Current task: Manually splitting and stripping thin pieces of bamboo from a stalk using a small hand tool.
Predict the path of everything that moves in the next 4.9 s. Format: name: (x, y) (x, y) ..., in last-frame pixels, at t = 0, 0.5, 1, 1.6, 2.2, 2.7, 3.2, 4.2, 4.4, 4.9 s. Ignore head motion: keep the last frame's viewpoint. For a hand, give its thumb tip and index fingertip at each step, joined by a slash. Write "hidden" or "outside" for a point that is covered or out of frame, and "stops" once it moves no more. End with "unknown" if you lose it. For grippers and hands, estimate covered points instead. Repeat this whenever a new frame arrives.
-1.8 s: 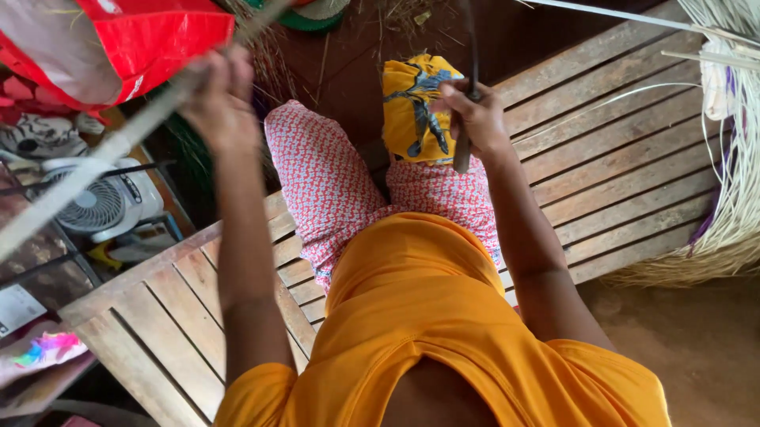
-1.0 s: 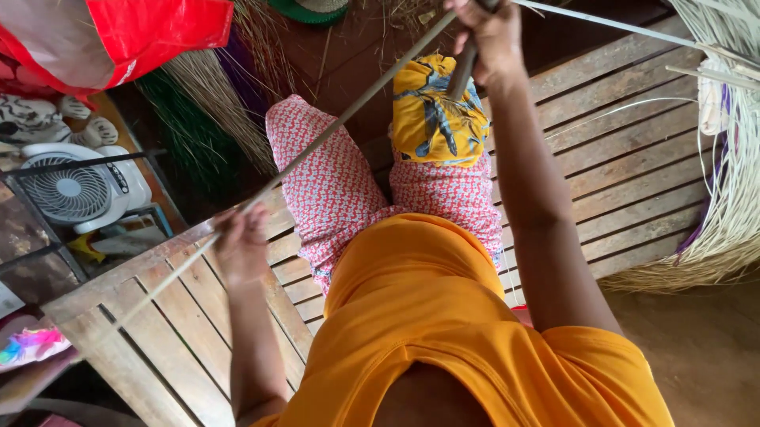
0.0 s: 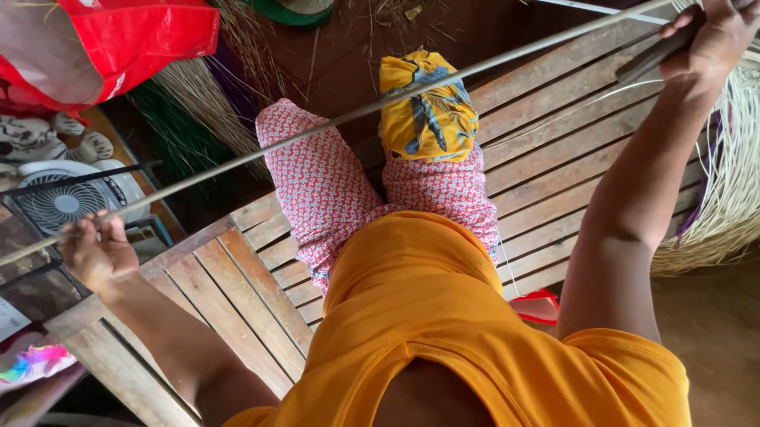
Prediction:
curved knife with wooden handle: (667, 47) (661, 48) (689, 71) (640, 78) (619, 43) (600, 11) (538, 32) (439, 52) (438, 48) (415, 48)
long thin bamboo strip: (368, 109) (350, 83) (378, 123) (432, 277) (396, 136) (417, 112) (354, 104) (392, 59) stops
left hand: (80, 218)/(72, 223) (28, 203)/(12, 210) (5, 233)/(5, 228) (70, 193)/(55, 172) (47, 215)/(59, 221) (220, 256)/(226, 252) (293, 232)/(299, 240) (359, 129)/(368, 129) (356, 131)/(365, 131) (357, 133)/(362, 132)
right hand: outside (714, 3)/(695, 12) (752, 14)/(745, 39) (680, 14)/(679, 30) unknown

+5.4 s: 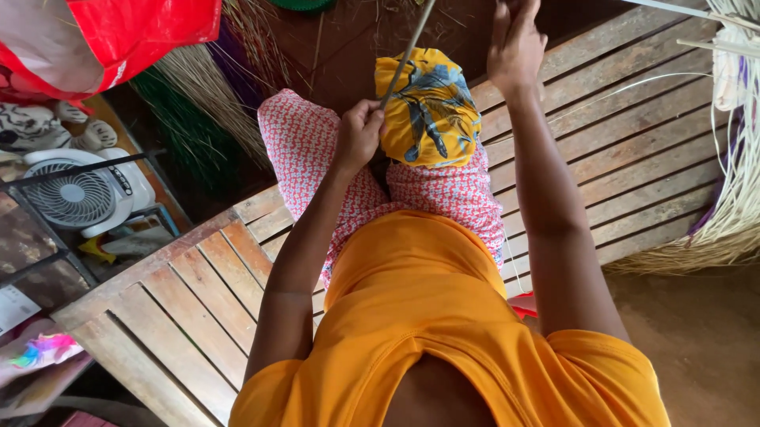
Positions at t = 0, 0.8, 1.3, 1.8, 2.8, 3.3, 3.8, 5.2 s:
curved knife with wooden handle: (513, 14) (441, 92) (444, 90) (449, 88) (451, 87) (449, 85) (449, 89) (454, 82)
long thin bamboo strip: (408, 50) (434, 53) (433, 50) (432, 65) (407, 105) (389, 132) (426, 64) (432, 56)
left hand: (381, 111)/(387, 109) (403, 107)/(396, 102) (410, 98)/(400, 91) (401, 123)/(397, 116) (340, 223)/(346, 209) (333, 263)/(327, 242) (406, 106)/(406, 100) (407, 106)/(411, 86)
right hand: (498, 8)/(508, 9) (424, 88)/(440, 94) (418, 89)/(439, 96) (426, 85)/(447, 93) (424, 84)/(447, 90) (422, 83)/(443, 88) (422, 84)/(444, 88) (429, 82)/(448, 87)

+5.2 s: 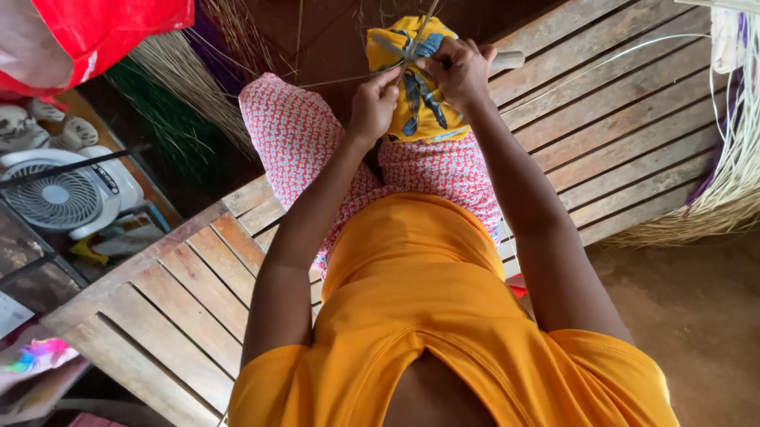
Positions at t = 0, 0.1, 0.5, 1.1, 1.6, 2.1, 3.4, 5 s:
curved knife with wooden handle: (442, 63) (441, 64) (445, 67) (452, 64) (461, 59) (485, 51) (479, 16) hidden
long thin bamboo strip: (418, 36) (419, 36) (409, 67) (394, 116) (387, 139) (362, 119) (317, 116) (335, 76)
left hand: (394, 90)/(397, 69) (399, 84)/(400, 64) (382, 132)/(384, 112) (341, 228)/(345, 208) (307, 296)/(311, 274) (267, 322)/(276, 299) (297, 243)/(312, 233) (323, 181)/(332, 177)
right hand: (415, 63)/(436, 68) (415, 65)/(436, 69) (419, 63)/(440, 67) (425, 61)/(448, 68) (434, 56)/(457, 64) (443, 28)/(476, 43) outside unknown

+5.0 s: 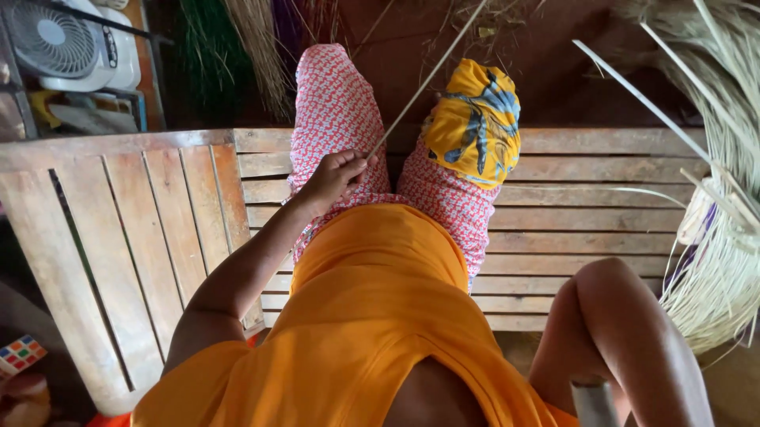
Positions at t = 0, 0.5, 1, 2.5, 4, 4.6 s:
curved knife with wooden handle: hidden hidden (594, 395) (522, 88) (453, 133) (496, 144)
long thin bamboo strip: (427, 81) (433, 72) (434, 73) (379, 23) outside (418, 21)
left hand: (364, 163)/(372, 164) (366, 165)/(373, 162) (366, 165)/(374, 161) (337, 108)/(339, 103) (329, 104)/(333, 110) (352, 126)/(356, 127)

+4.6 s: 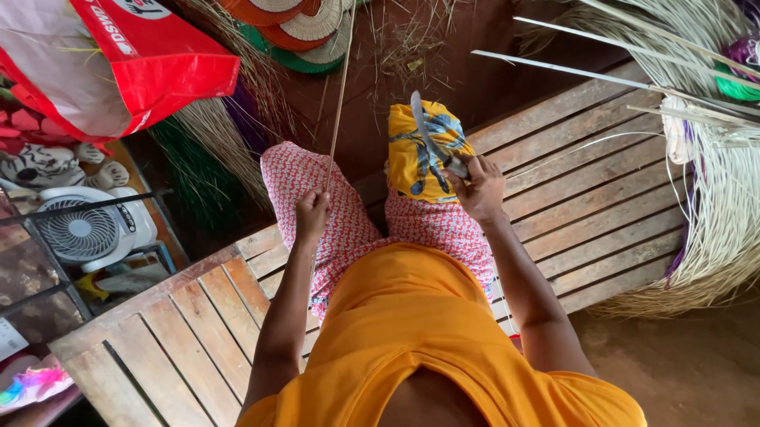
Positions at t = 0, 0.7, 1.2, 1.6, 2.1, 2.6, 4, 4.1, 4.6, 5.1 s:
curved knife with wooden handle: (445, 157) (513, 175) (455, 169) (412, 156) (422, 128) (455, 131) (444, 139) stops
long thin bamboo strip: (342, 89) (347, 89) (382, 90) (421, 97) (419, 107) (413, 107) (432, 113) (429, 115) (430, 113) (425, 128)
left hand: (326, 193)/(331, 192) (329, 187)/(331, 185) (355, 181)/(366, 181) (378, 196)/(385, 196) (376, 194)/(381, 192) (387, 153)/(390, 146) (399, 159)/(398, 163) (396, 164)/(395, 167) (406, 153)/(405, 156) (389, 183)/(388, 187)
right hand: (440, 172)/(457, 161) (500, 181)/(507, 188) (439, 184)/(448, 179) (390, 173)/(401, 151) (397, 152)/(403, 143) (453, 137)/(461, 125) (434, 134)/(434, 136) stops

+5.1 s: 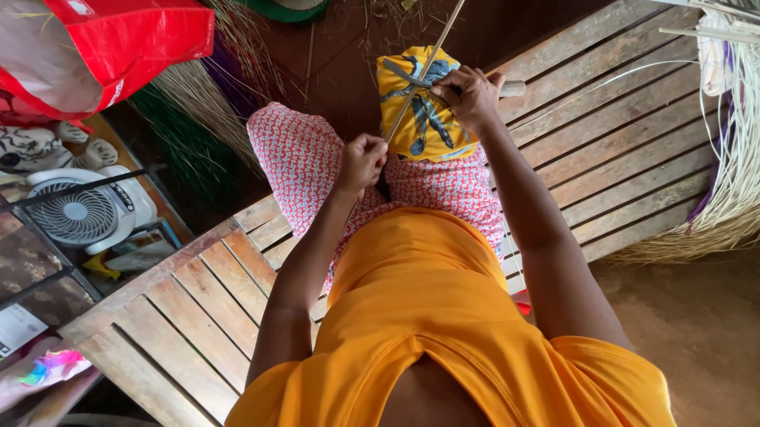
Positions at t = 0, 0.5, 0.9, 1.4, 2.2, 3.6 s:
curved knife with wooden handle: (444, 89) (445, 88) (445, 88) (444, 90) (446, 89) (493, 43)
long thin bamboo strip: (422, 78) (409, 98) (410, 97) (421, 76) (409, 105) (328, 118)
left hand: (386, 145)/(385, 149) (365, 196)/(364, 198) (371, 186)/(375, 178) (401, 118)/(404, 104) (361, 212)/(364, 194) (299, 237)/(303, 221)
right hand: (431, 88)/(434, 89) (432, 85)/(434, 86) (434, 84)/(436, 87) (429, 89)/(436, 91) (429, 88)/(438, 89) (482, 23)/(489, 17)

